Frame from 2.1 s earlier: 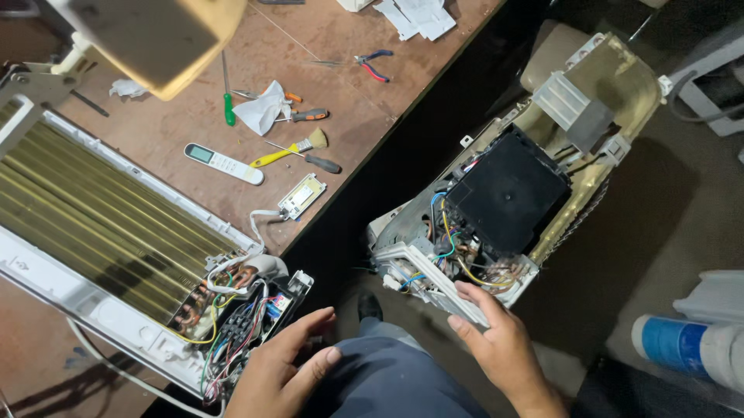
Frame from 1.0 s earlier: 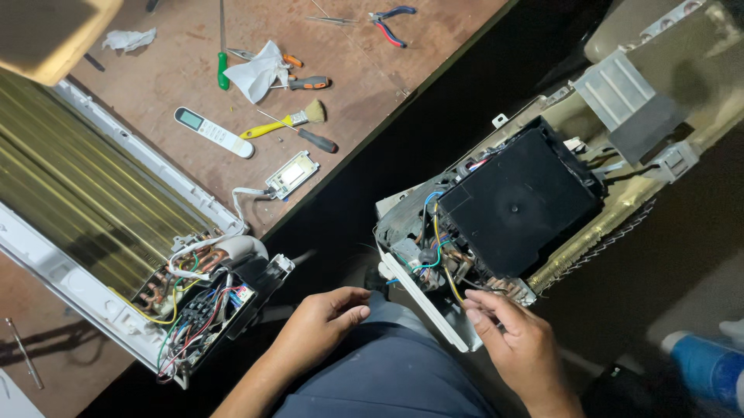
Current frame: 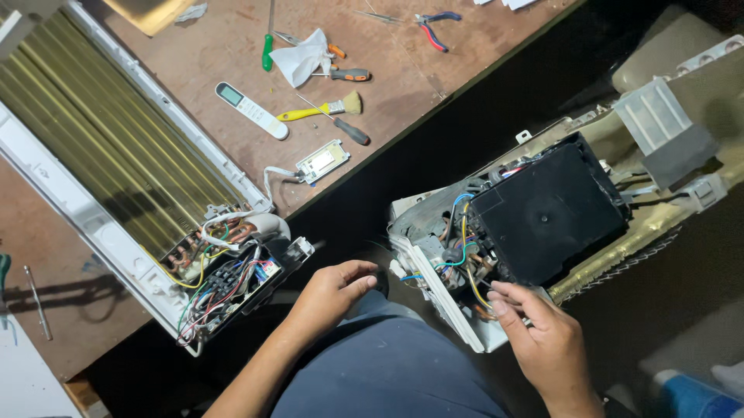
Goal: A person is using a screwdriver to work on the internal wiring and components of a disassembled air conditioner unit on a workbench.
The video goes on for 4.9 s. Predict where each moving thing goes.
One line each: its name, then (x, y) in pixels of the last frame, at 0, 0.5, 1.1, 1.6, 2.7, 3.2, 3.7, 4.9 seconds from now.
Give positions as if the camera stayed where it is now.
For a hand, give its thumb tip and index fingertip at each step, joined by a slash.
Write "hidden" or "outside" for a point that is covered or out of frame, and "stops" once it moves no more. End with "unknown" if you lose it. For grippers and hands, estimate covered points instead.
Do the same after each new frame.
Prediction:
long screwdriver with grey and orange handle: (335, 122) (335, 122) (335, 122) (320, 115) (356, 288) (345, 338) (419, 373) (445, 259)
left hand: (374, 287)/(379, 276) (363, 289)/(366, 279) (294, 215)/(297, 202) (353, 144)/(360, 141) (347, 356)/(361, 340) (328, 378)/(345, 340) (401, 278)/(406, 274) (419, 256)/(419, 255)
right hand: (499, 311)/(496, 293) (493, 292)/(489, 276) (487, 270)/(485, 253) (458, 291)/(462, 274) (380, 281)/(365, 267) (374, 319)/(371, 318) (422, 352)/(418, 348) (456, 268)/(464, 265)

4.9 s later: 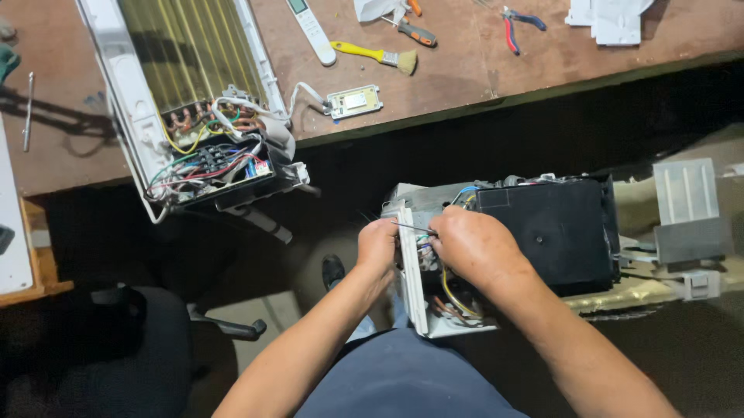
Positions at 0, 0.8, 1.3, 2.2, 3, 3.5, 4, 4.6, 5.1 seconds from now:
long screwdriver with grey and orange handle: (430, 231) (442, 211) (430, 220) (431, 220) stops
right hand: (436, 246)/(444, 247) (444, 214)/(449, 220) (436, 224)/(445, 226) (439, 226)/(447, 228) stops

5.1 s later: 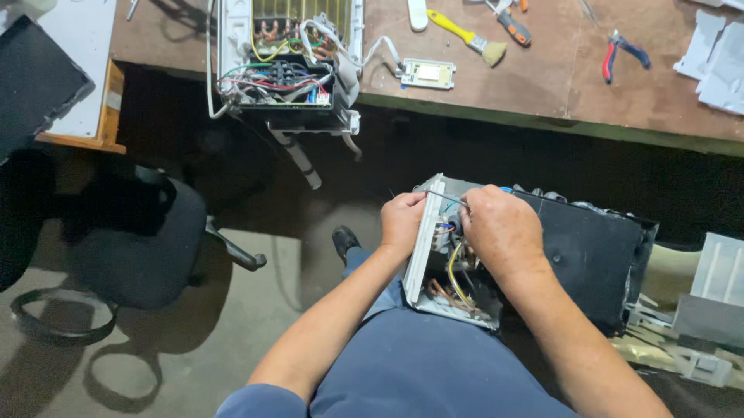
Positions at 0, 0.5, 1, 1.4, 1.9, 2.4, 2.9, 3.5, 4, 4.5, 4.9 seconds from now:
long screwdriver with grey and orange handle: (463, 203) (461, 203) (460, 202) (461, 203) (461, 203) (460, 202) (460, 202) (460, 203) (462, 197) (474, 237) (374, 224)
left hand: (434, 202)/(430, 195) (434, 201)/(430, 196) (436, 202)/(431, 200) (435, 201)/(430, 199) (432, 203)/(429, 203) (430, 202)/(428, 202) (431, 203)/(429, 203) (431, 203)/(429, 204) (433, 206)/(430, 209) (425, 208)/(424, 209) (358, 201)/(373, 227)
right hand: (465, 216)/(473, 214) (465, 216)/(474, 216) (465, 216)/(472, 217) (467, 213)/(472, 217) (468, 212)/(472, 215) (468, 211)/(473, 216) (468, 210)/(471, 214) (468, 210)/(471, 214) (461, 211)/(469, 213) (464, 242)/(449, 241) (392, 211)/(373, 209)

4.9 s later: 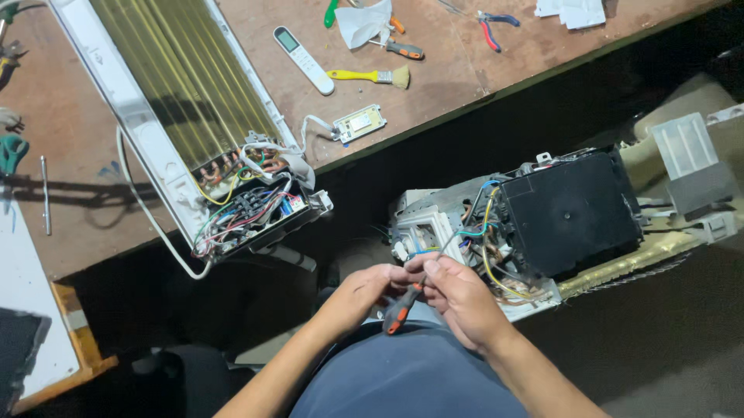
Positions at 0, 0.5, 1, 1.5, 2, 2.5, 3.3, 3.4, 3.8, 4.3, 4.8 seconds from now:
long screwdriver with grey and orange handle: (418, 287) (384, 254) (390, 247) (393, 241) (392, 238) (401, 237) (403, 238) (401, 243) (398, 236) (402, 246) (405, 236)
left hand: (392, 276)/(416, 288) (373, 265)/(380, 267) (382, 251)/(388, 254) (387, 246)/(386, 249) (375, 248)/(382, 238) (386, 277)/(385, 237) (397, 270)/(389, 230) (389, 238)/(386, 248) (387, 228)/(382, 248) (390, 259)/(382, 258) (377, 246)/(384, 236)
right hand: (430, 268)/(409, 275) (414, 238)/(404, 234) (421, 234)/(414, 230) (424, 231)/(414, 232) (427, 224)/(418, 227) (430, 229)/(417, 233) (433, 228)/(420, 231) (433, 229)/(422, 233) (419, 228)/(407, 233) (426, 230)/(415, 234) (428, 227)/(417, 230)

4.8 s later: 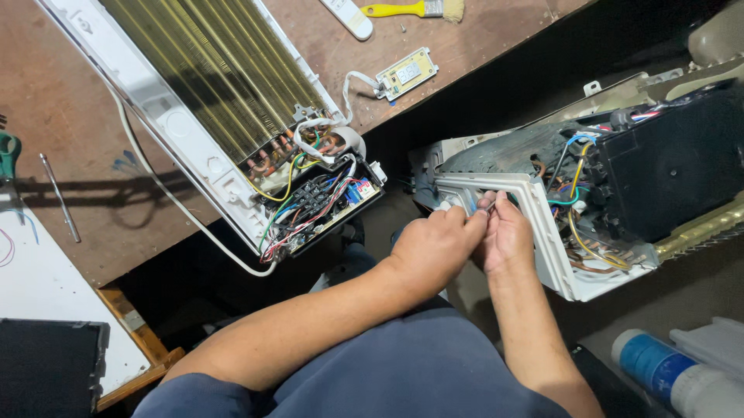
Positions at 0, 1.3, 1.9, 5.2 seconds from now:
left hand: (466, 234)/(474, 224) (478, 235)/(480, 232) (473, 228)/(481, 213) (407, 74)/outside

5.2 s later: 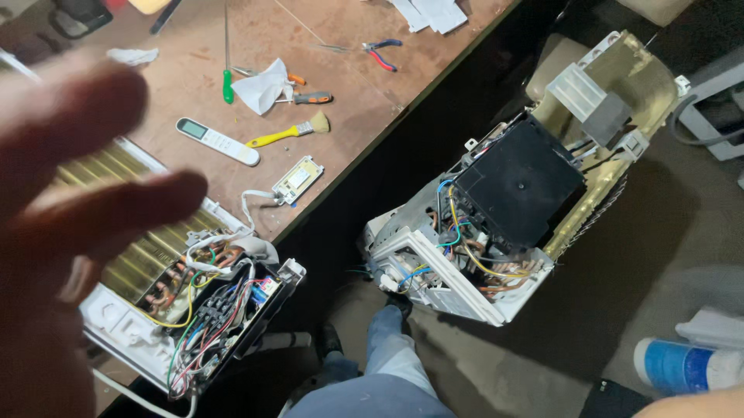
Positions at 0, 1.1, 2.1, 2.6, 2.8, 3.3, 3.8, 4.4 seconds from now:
long screwdriver with grey and orange handle: hidden (391, 286) (393, 276) (389, 274) (394, 276) (393, 316) (575, 264) (566, 274)
left hand: (168, 200)/(136, 102) (383, 302)/(387, 320) (384, 291)/(380, 294) (388, 285)/(377, 299) (386, 301)/(387, 282) (377, 343)/(381, 318) (475, 297)/(473, 285) (483, 316)/(480, 313)

